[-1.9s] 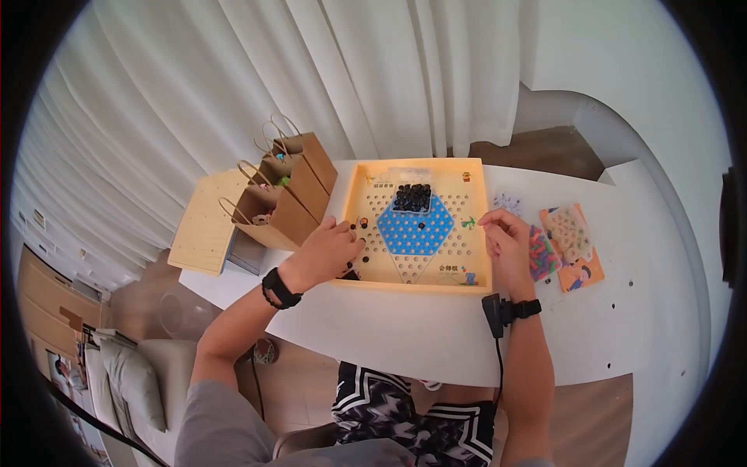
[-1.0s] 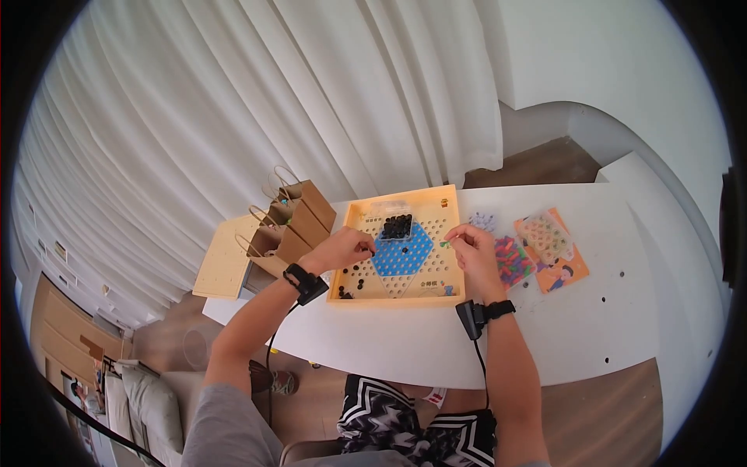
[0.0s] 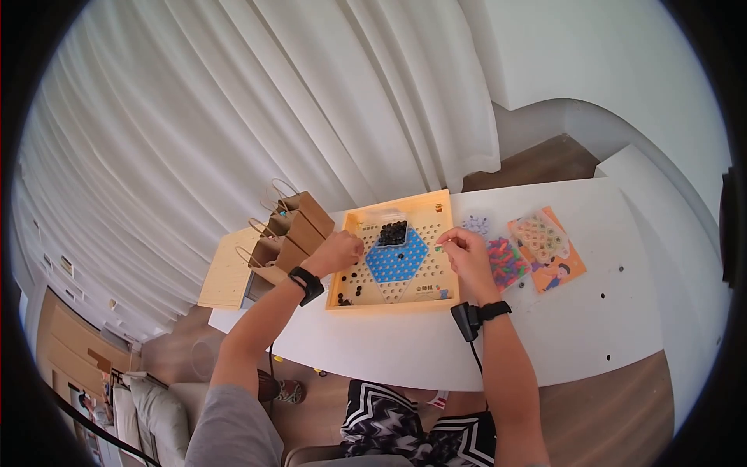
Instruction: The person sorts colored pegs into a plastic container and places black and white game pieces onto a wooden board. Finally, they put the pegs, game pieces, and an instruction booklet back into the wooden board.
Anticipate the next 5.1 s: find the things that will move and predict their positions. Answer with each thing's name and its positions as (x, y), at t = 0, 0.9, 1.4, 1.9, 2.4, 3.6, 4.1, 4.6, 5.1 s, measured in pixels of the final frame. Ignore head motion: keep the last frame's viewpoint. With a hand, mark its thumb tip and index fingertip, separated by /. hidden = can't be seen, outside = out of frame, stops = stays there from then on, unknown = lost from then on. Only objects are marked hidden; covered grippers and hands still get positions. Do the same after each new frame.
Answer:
left hand: (358, 253)/(359, 250) (349, 263)/(345, 263) (349, 259)/(347, 254) (349, 266)/(349, 263) (353, 276)/(355, 272) (359, 296)/(360, 291) (372, 256)/(373, 251) (390, 250)/(393, 243) (389, 260)/(393, 256)

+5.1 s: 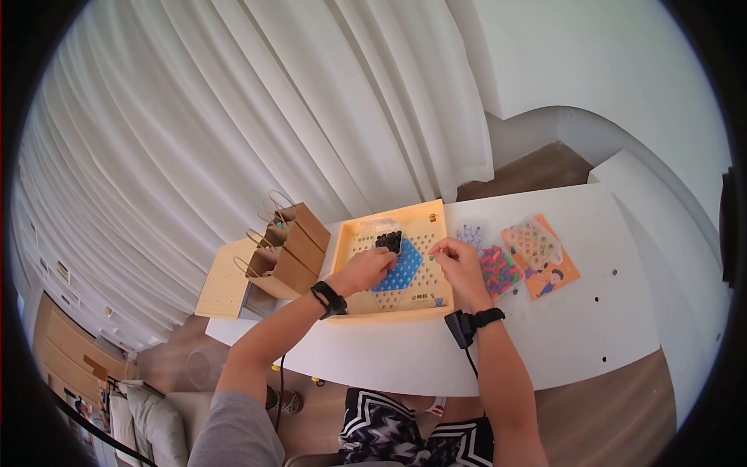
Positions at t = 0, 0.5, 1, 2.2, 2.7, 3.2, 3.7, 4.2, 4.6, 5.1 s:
left hand: (385, 269)/(388, 266) (343, 276)/(344, 277) (344, 279)/(345, 278) (341, 275)/(344, 275) (340, 276)/(345, 274) (366, 255)/(366, 254) (350, 261)/(352, 257) (343, 294)/(343, 292) (339, 302)/(337, 302) (346, 290)/(345, 291)

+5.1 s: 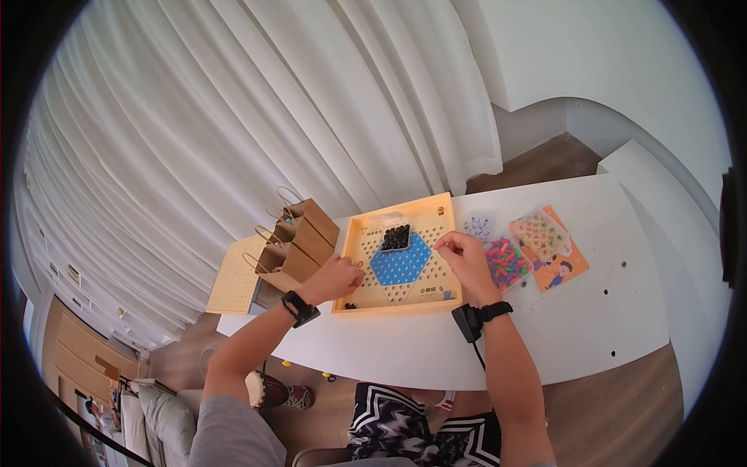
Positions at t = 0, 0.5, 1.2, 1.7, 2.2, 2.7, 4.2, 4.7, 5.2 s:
left hand: (355, 285)/(354, 285) (381, 245)/(382, 243) (354, 307)/(354, 302) (355, 288)/(358, 284) (352, 290)/(355, 289) (362, 298)/(360, 296) (352, 298)/(353, 296) (369, 246)/(372, 240) (335, 248)/(337, 250)

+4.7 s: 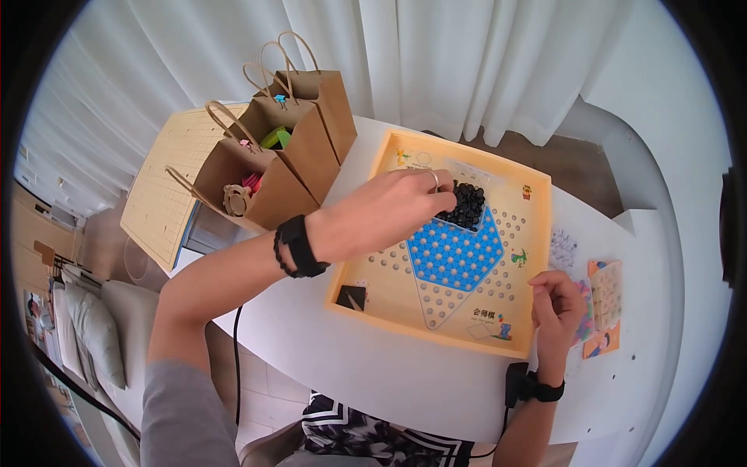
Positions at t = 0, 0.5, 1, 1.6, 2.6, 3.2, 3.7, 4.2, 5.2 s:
clear plastic box of black game pieces: (465, 204) (465, 204) (465, 204) (465, 204) (465, 204) (453, 203) (449, 214) (604, 204) (582, 236)
left hand: (432, 213)/(443, 208) (367, 193)/(369, 197) (344, 197)/(347, 205) (340, 192)/(340, 206) (346, 199)/(344, 210) (347, 202)/(344, 214) (346, 207)/(341, 212) (355, 217)/(345, 196) (353, 239)/(361, 195)
right hand: (537, 286)/(534, 286) (540, 285)/(535, 284) (546, 286)/(542, 287) (548, 293)/(546, 292) (513, 221)/(516, 186) (448, 224)/(461, 215) (441, 244)/(463, 224) (591, 229)/(613, 217) (562, 259)/(569, 223)

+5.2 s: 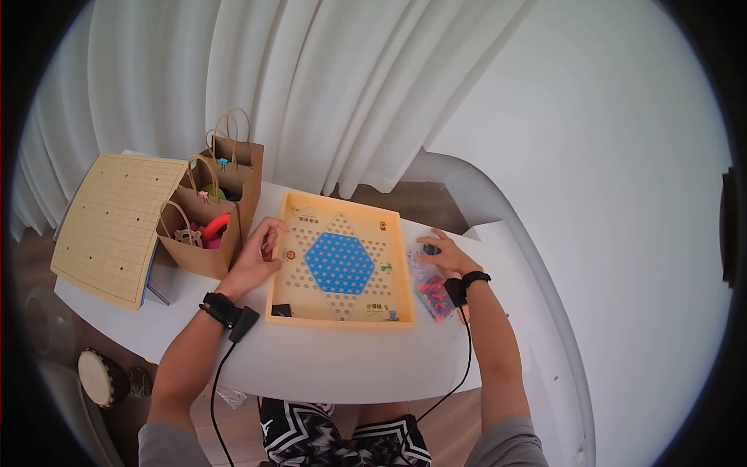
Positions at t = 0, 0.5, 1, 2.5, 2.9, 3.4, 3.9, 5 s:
clear plastic box of colored pegs: (435, 298) (435, 298) (435, 298) (435, 298) (443, 302) (430, 300) (430, 311) (388, 250)
left hand: (279, 269)/(286, 235) (275, 266)/(285, 235) (276, 261)/(284, 245) (352, 275)/(358, 265) (454, 314)/(445, 290) (434, 326)/(436, 288) (434, 337)/(445, 292) (397, 282)/(406, 241)
right hand: (418, 262)/(417, 240) (432, 257)/(435, 237) (475, 306)/(482, 324) (467, 309)/(473, 324) (473, 309)/(477, 323) (478, 312)/(481, 325) stops

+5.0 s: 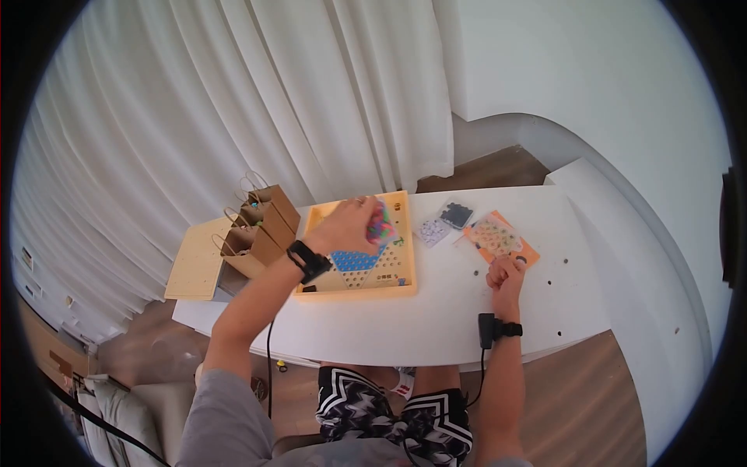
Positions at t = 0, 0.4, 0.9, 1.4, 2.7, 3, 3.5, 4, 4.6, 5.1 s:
clear plastic box of colored pegs: (376, 224) (337, 232) (335, 230) (335, 230) (323, 224) stops
clear plastic box of round wooden game pieces: (495, 238) (495, 238) (495, 238) (495, 238) (495, 238) (491, 236) (440, 215) (351, 218) (340, 219) (340, 219)
left hand: (376, 248)/(375, 211) (333, 252)/(336, 218) (331, 240)/(328, 230) (335, 246)/(330, 233) (310, 255)/(307, 236) stops
right hand: (499, 259)/(507, 276) (497, 257)/(505, 275) (495, 258)/(504, 275) (495, 258)/(504, 276) (496, 257)/(499, 265) (494, 250)/(498, 233) (436, 240)/(448, 223) (346, 225)/(363, 218) (457, 214)/(455, 200) (459, 235)/(462, 220)

